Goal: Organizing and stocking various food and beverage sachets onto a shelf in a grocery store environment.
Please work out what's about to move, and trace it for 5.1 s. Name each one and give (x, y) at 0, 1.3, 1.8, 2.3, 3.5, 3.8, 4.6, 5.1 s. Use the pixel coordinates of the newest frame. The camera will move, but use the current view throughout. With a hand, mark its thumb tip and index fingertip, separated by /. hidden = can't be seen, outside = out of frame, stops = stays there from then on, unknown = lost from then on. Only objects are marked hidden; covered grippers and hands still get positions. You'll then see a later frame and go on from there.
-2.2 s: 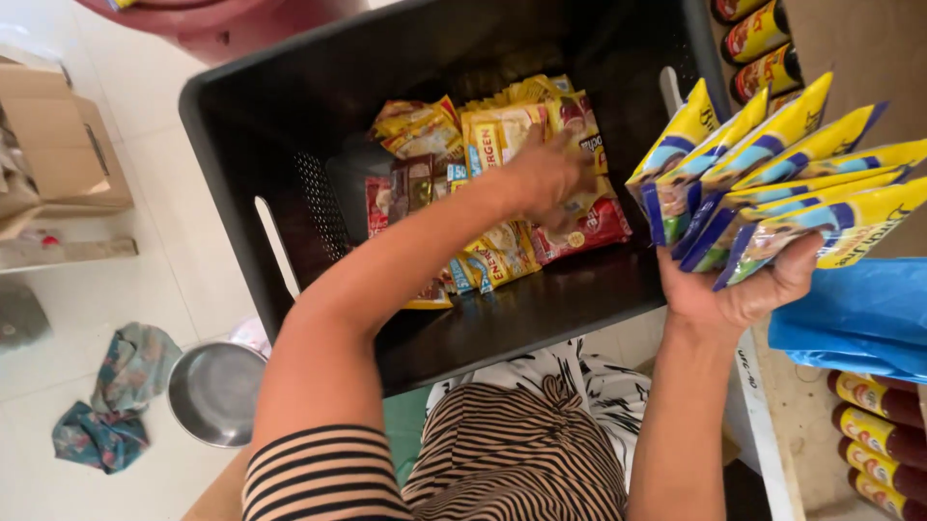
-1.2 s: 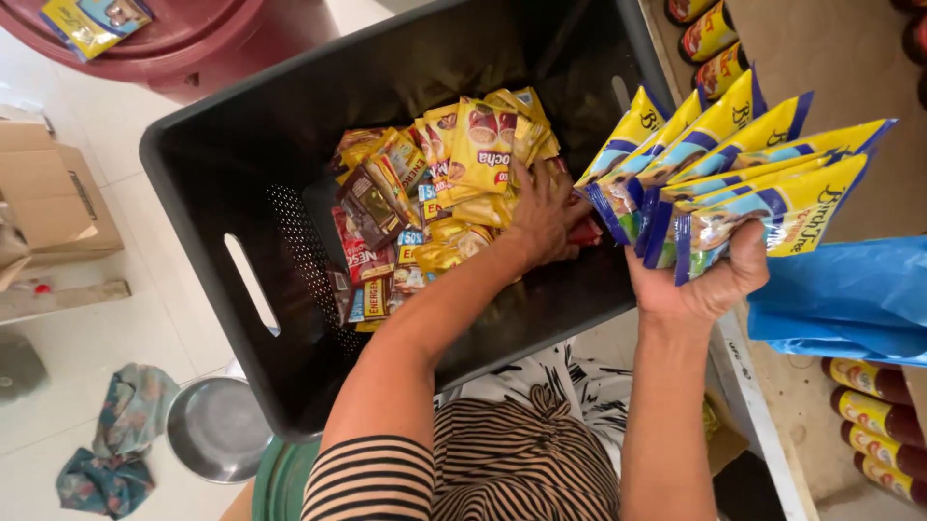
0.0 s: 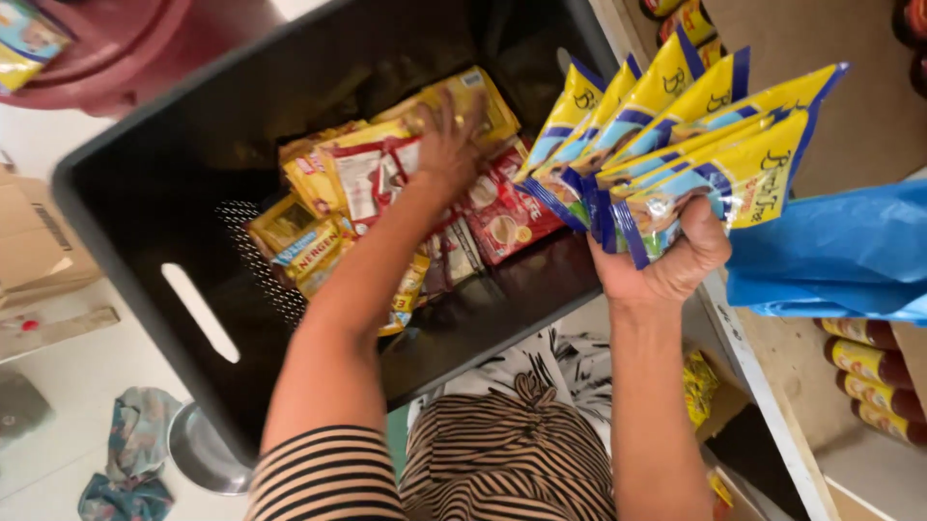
bunch of yellow and blue Birch Tree sachets: (678, 152) (687, 142) (705, 140) (694, 140) (681, 139) (674, 135) (686, 134) (683, 136)
red and white coffee sachet strip: (374, 177) (374, 177) (374, 177) (307, 183) (340, 232) (366, 210) (423, 243) (423, 243)
yellow Café Mocha sachet: (319, 174) (319, 174) (319, 174) hidden hidden hidden (361, 163) (354, 181)
brown drink sachet: hidden hidden hidden (398, 258) (444, 244) (444, 244) hidden hidden
left hand: (488, 168)/(506, 133) (492, 209)/(519, 168) (456, 278)/(479, 257) (363, 249)/(369, 245) (331, 184)/(312, 191) (377, 201)/(379, 204) (356, 170)/(362, 190) (471, 225)/(404, 198)
right hand: (703, 206)/(684, 137) (720, 198)/(698, 128) (734, 201)/(708, 131) (724, 198)/(700, 132) (707, 198)/(683, 131) (697, 194)/(677, 123) (706, 201)/(693, 129) (711, 206)/(697, 130)

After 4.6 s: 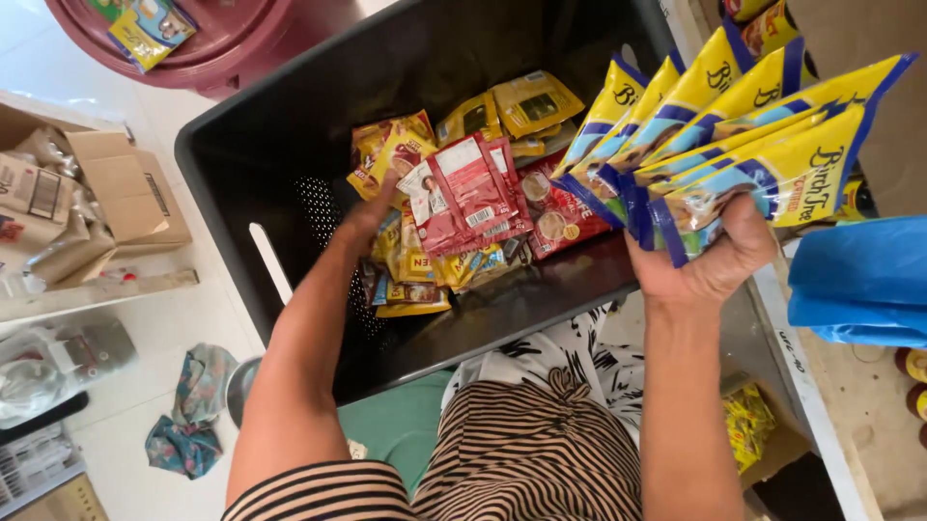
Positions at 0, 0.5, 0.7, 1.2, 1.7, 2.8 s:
bunch of yellow and blue Birch Tree sachets: (724, 142) (721, 144) (719, 144) (717, 136) (708, 153) (602, 235)
left hand: (391, 167)/(392, 188) (497, 228)/(435, 197) (506, 245)/(440, 207) (522, 256)/(465, 208) (477, 214)/(434, 177) (560, 203)/(578, 189)
right hand: (740, 205)/(731, 139) (745, 210)/(734, 140) (735, 204)/(733, 136) (723, 193)/(723, 129) (740, 210)/(721, 140) (593, 287)/(624, 197)

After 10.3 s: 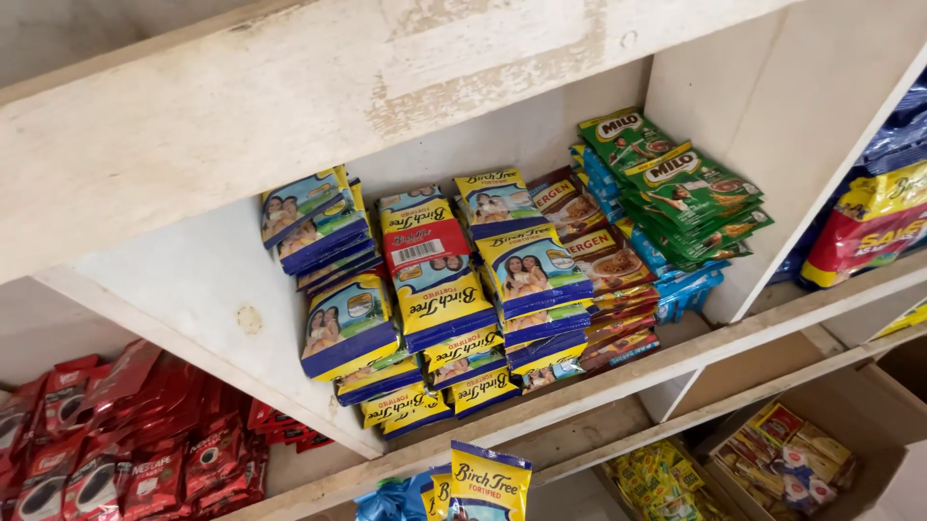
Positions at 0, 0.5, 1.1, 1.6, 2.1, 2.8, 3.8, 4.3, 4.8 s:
bunch of yellow and blue Birch Tree sachets: hidden (475, 469) (501, 411) (495, 429) (491, 492) (518, 456) (544, 422) (569, 404) (644, 254)

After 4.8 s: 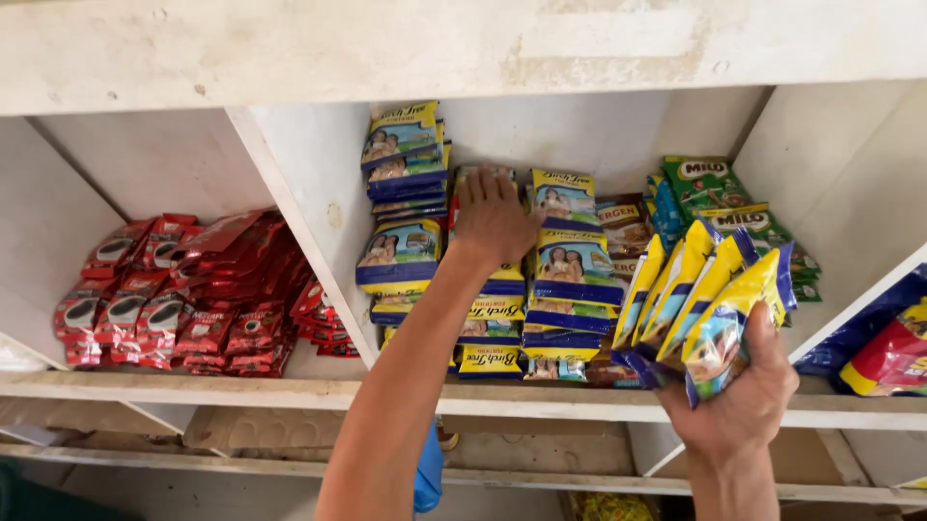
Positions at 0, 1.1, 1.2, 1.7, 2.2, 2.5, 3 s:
bunch of yellow and blue Birch Tree sachets: (705, 307) (482, 150) stops
left hand: (545, 208)/(503, 167) (483, 203)/(474, 144) (487, 194)/(476, 139) (485, 165)/(482, 120) (488, 211)/(493, 127) (487, 217)/(490, 124) (492, 210)/(489, 103)
right hand: (769, 308)/(722, 266) (496, 107)/(486, 130) (511, 107)/(502, 121) (528, 110)/(516, 125) (520, 111)/(512, 122) (583, 95)/(571, 105) (535, 224)/(555, 187)

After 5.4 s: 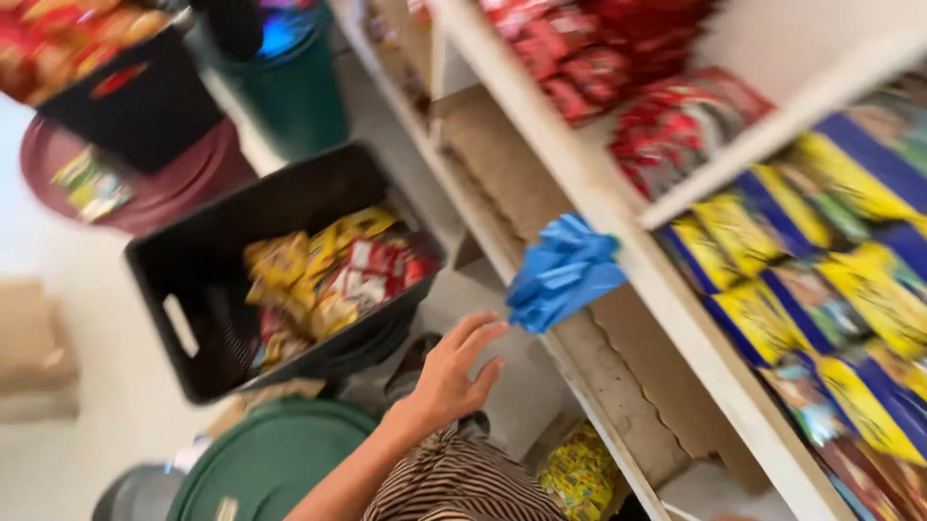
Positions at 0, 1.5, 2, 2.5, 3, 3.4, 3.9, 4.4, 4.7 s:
yellow Kopiko Café Mocha twin sachet: hidden (333, 290) (332, 278) (389, 307) (392, 320) (388, 316) (392, 302) (378, 303) (377, 302)
left hand: (497, 363)/(500, 326) (379, 331)/(358, 310) (347, 298)/(331, 283) (374, 345)/(370, 318) (372, 338)/(374, 329) (365, 327)/(374, 307) (387, 328)/(381, 294) (328, 298)/(351, 294) (328, 296)/(349, 291)

